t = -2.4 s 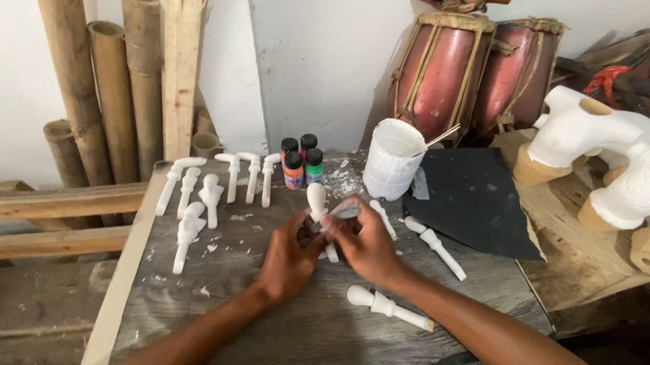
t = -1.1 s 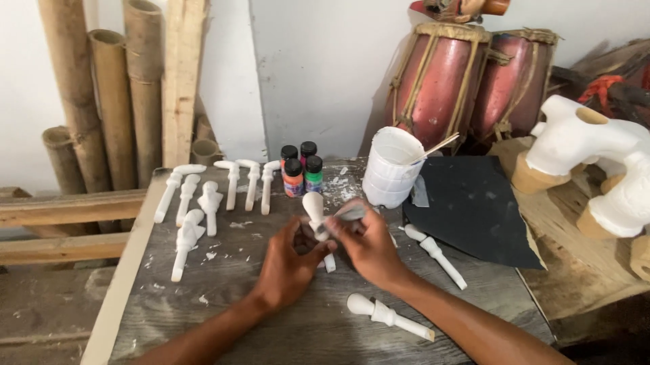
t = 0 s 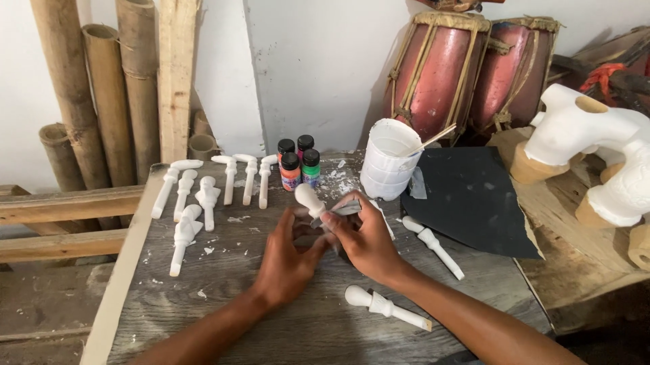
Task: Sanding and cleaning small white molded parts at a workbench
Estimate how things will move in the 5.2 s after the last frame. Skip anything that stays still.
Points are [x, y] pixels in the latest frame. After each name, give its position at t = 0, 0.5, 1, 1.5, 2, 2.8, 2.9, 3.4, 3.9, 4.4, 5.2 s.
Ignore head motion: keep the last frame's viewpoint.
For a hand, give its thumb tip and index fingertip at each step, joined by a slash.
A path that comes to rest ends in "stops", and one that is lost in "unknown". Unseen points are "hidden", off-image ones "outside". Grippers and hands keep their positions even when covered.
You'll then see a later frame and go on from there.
left hand: [332, 240]/[320, 218] [328, 239]/[318, 228] [332, 236]/[321, 231] [333, 237]/[319, 232] [331, 241]/[321, 230] [330, 239]/[328, 216] [330, 238]/[325, 215] [334, 235]/[321, 223] [324, 232]/[317, 214] stops
right hand: [323, 218]/[337, 219] [326, 217]/[329, 221] [334, 208]/[343, 211] [334, 210]/[343, 213] [330, 214]/[339, 215] [321, 224]/[335, 224] [326, 221]/[335, 223] [330, 214]/[338, 219] stops

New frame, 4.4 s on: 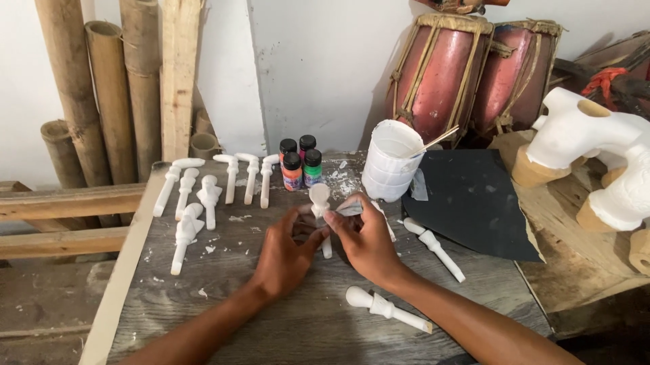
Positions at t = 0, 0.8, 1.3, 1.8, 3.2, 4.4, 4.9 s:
white molded part with bulb end and stem: [322, 219] [322, 218] [324, 218] [325, 218] [321, 218] [318, 211] [299, 202]
left hand: [328, 233]/[321, 213] [328, 234]/[322, 215] [329, 232]/[323, 213] [331, 230]/[323, 209] [337, 239]/[322, 217] [324, 221]/[317, 210] [302, 215]/[299, 200]
right hand: [333, 214]/[343, 222] [334, 215]/[342, 222] [328, 219]/[338, 226] [329, 212]/[340, 215] [332, 215]/[343, 221] [334, 207]/[340, 209] [340, 208]/[340, 189]

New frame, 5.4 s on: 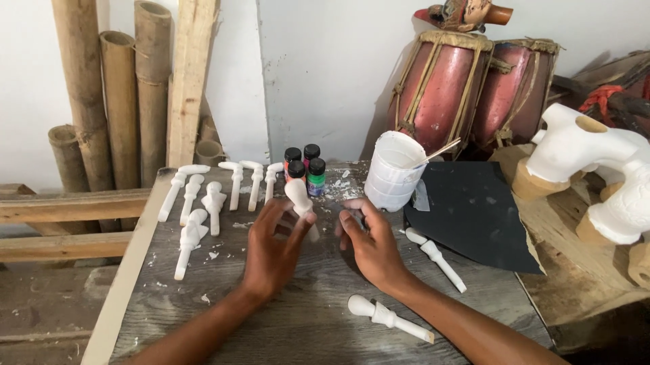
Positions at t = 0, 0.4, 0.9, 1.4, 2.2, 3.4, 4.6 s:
white molded part with bulb end and stem: [304, 208] [302, 207] [326, 215] [323, 214] [328, 215] [325, 223] [322, 231]
small folded gray sandpaper piece: [355, 217] [354, 215] [356, 214] [348, 213] [342, 215] [324, 226] [333, 219]
left hand: [312, 213]/[302, 211] [311, 218]/[308, 196] [306, 223]/[327, 202] [324, 234]/[324, 196] [328, 238]/[337, 224] [325, 237]/[324, 247] [326, 247]/[328, 249]
right hand: [345, 215]/[337, 208] [347, 216]/[337, 217] [346, 211]/[341, 212] [341, 216]/[342, 214] [338, 221]/[339, 221] [328, 232]/[339, 252] [330, 225]/[342, 248]

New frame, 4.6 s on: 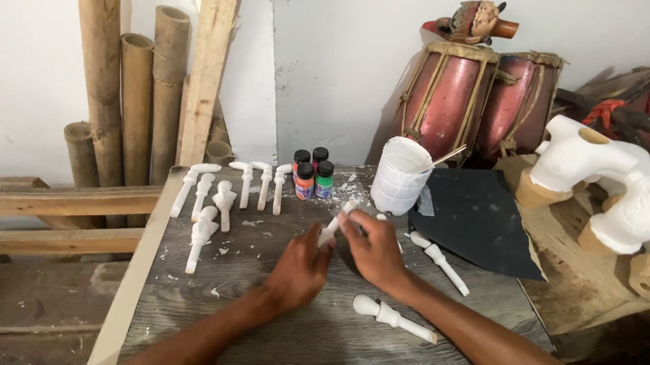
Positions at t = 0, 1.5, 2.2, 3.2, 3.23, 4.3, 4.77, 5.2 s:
small folded gray sandpaper piece: [343, 216] [334, 226] [354, 207] [351, 213] [350, 214] [335, 226] [351, 212] [340, 219]
right hand: [341, 222]/[350, 245] [336, 232]/[341, 255] [352, 207]/[367, 233] [346, 215]/[358, 240] [343, 222]/[348, 243] [339, 231]/[326, 235] [345, 225]/[342, 244] [340, 227]/[343, 248]

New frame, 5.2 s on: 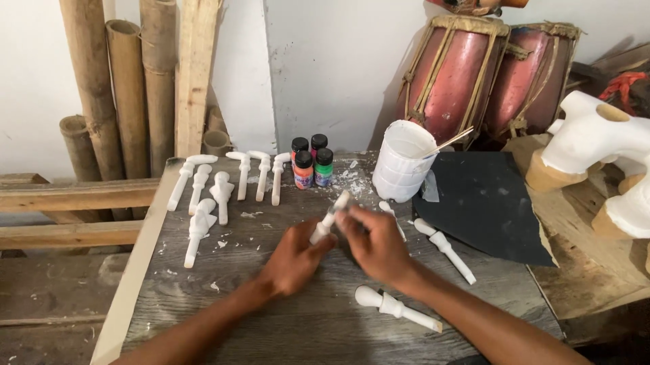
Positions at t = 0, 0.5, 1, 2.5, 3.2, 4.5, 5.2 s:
small folded gray sandpaper piece: [338, 212] [344, 207] [339, 215] [329, 224] [333, 216] [326, 224] [337, 214]
right hand: [338, 221]/[342, 242] [345, 214]/[347, 235] [342, 222]/[346, 241] [331, 231]/[335, 249] [334, 227]/[340, 245] [328, 232]/[338, 257] [339, 217]/[345, 242]

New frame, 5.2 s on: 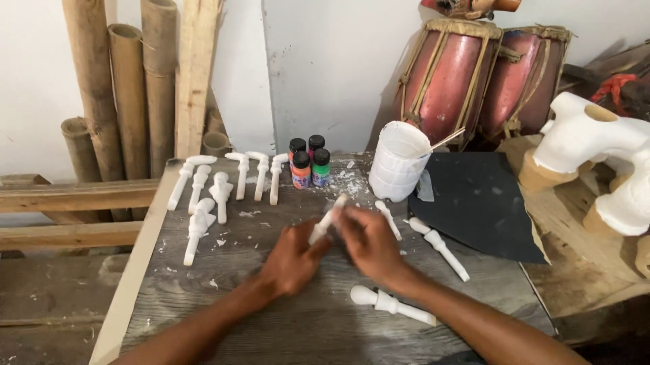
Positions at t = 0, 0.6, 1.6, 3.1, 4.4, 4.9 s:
small folded gray sandpaper piece: [334, 213] [321, 228] stops
right hand: [336, 216]/[342, 241] [324, 233]/[335, 256] [330, 233]/[337, 254] [326, 232]/[335, 254] [327, 230]/[333, 255] [330, 229]/[338, 256]

